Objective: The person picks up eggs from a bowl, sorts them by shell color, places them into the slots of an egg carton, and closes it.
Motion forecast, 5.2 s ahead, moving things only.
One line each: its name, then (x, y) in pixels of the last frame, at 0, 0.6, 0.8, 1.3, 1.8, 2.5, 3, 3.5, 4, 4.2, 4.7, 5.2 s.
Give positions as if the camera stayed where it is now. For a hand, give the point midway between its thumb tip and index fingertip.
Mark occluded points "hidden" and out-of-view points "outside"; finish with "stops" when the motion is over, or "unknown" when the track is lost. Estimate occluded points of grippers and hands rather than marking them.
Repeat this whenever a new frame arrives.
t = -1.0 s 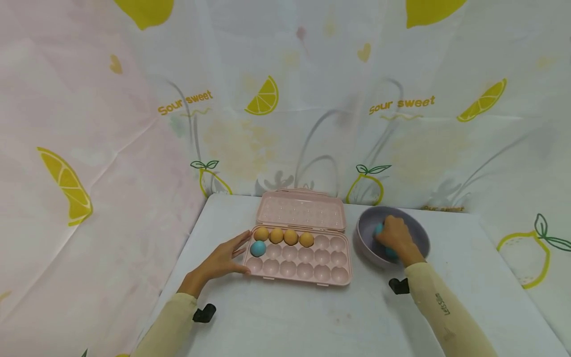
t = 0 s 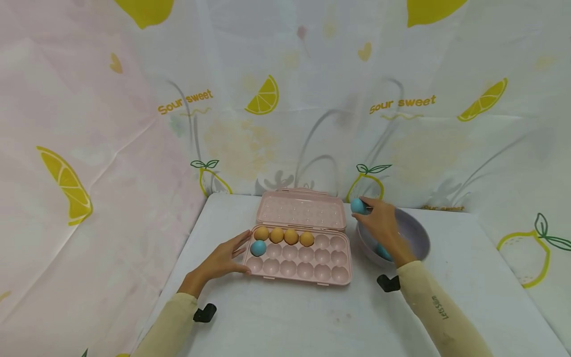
blue egg: (358, 206) (324, 215) (312, 221) (285, 238) (276, 244) (274, 249) stops
right hand: (352, 206) (318, 216) (307, 221) (279, 238) (268, 246) (267, 251) (266, 249) (280, 233) (336, 214) (356, 222) (371, 235) (369, 242)

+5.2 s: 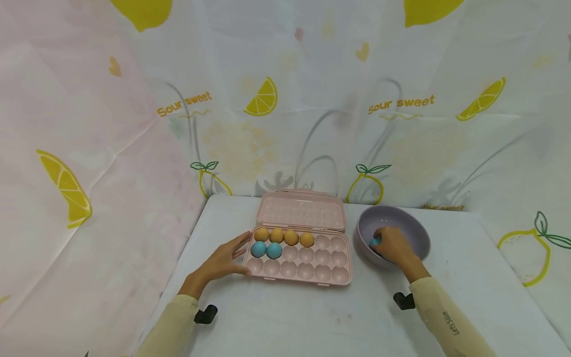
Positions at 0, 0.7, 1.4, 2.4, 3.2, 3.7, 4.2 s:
blue egg: (376, 243) (378, 238) (367, 219) (321, 218) (294, 239) (291, 250) (290, 252)
right hand: (369, 242) (373, 239) (360, 219) (315, 219) (289, 241) (285, 250) (283, 251)

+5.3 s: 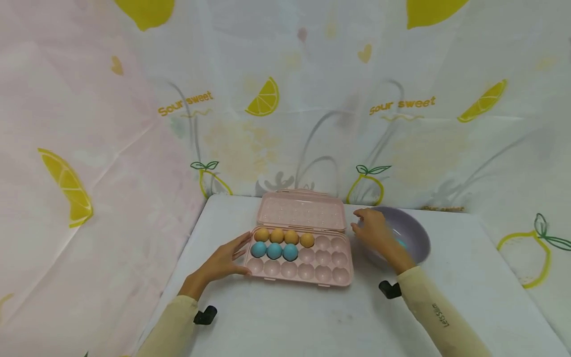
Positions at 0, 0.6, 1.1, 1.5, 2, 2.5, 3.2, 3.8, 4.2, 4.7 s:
blue egg: (399, 244) (394, 243) (391, 242) (391, 242) (389, 234) (373, 220) (339, 227) (315, 246) (307, 253) (306, 254)
right hand: (349, 220) (386, 240) (390, 245) (390, 246) (387, 238) (369, 220) (334, 229) (309, 248) (301, 255) (300, 256)

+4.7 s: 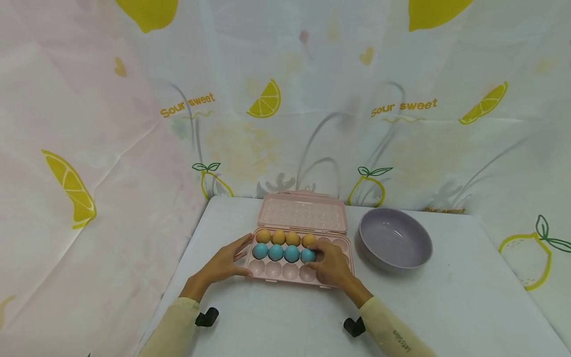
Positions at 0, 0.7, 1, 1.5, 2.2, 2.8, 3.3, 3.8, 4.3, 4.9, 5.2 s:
pink plastic egg carton with hinged lid: (302, 241) (302, 241) (302, 241) (301, 241) (301, 239) (301, 233) (302, 250) (300, 258) stops
left hand: (247, 256) (247, 255) (248, 255) (249, 224) (256, 212) (250, 203) (254, 216) (261, 264) (263, 268) (261, 259) (261, 264)
right hand: (302, 258) (304, 253) (317, 236) (333, 214) (329, 214) (345, 200) (335, 230) (324, 278) (324, 279) (334, 270) (333, 272)

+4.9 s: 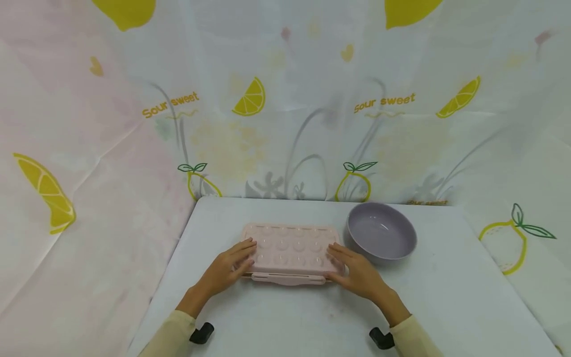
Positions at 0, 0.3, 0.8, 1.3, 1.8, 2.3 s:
left hand: (250, 257) (250, 262) (238, 241) (260, 272) (262, 274) (263, 276)
right hand: (322, 265) (321, 267) (328, 262) (311, 279) stops

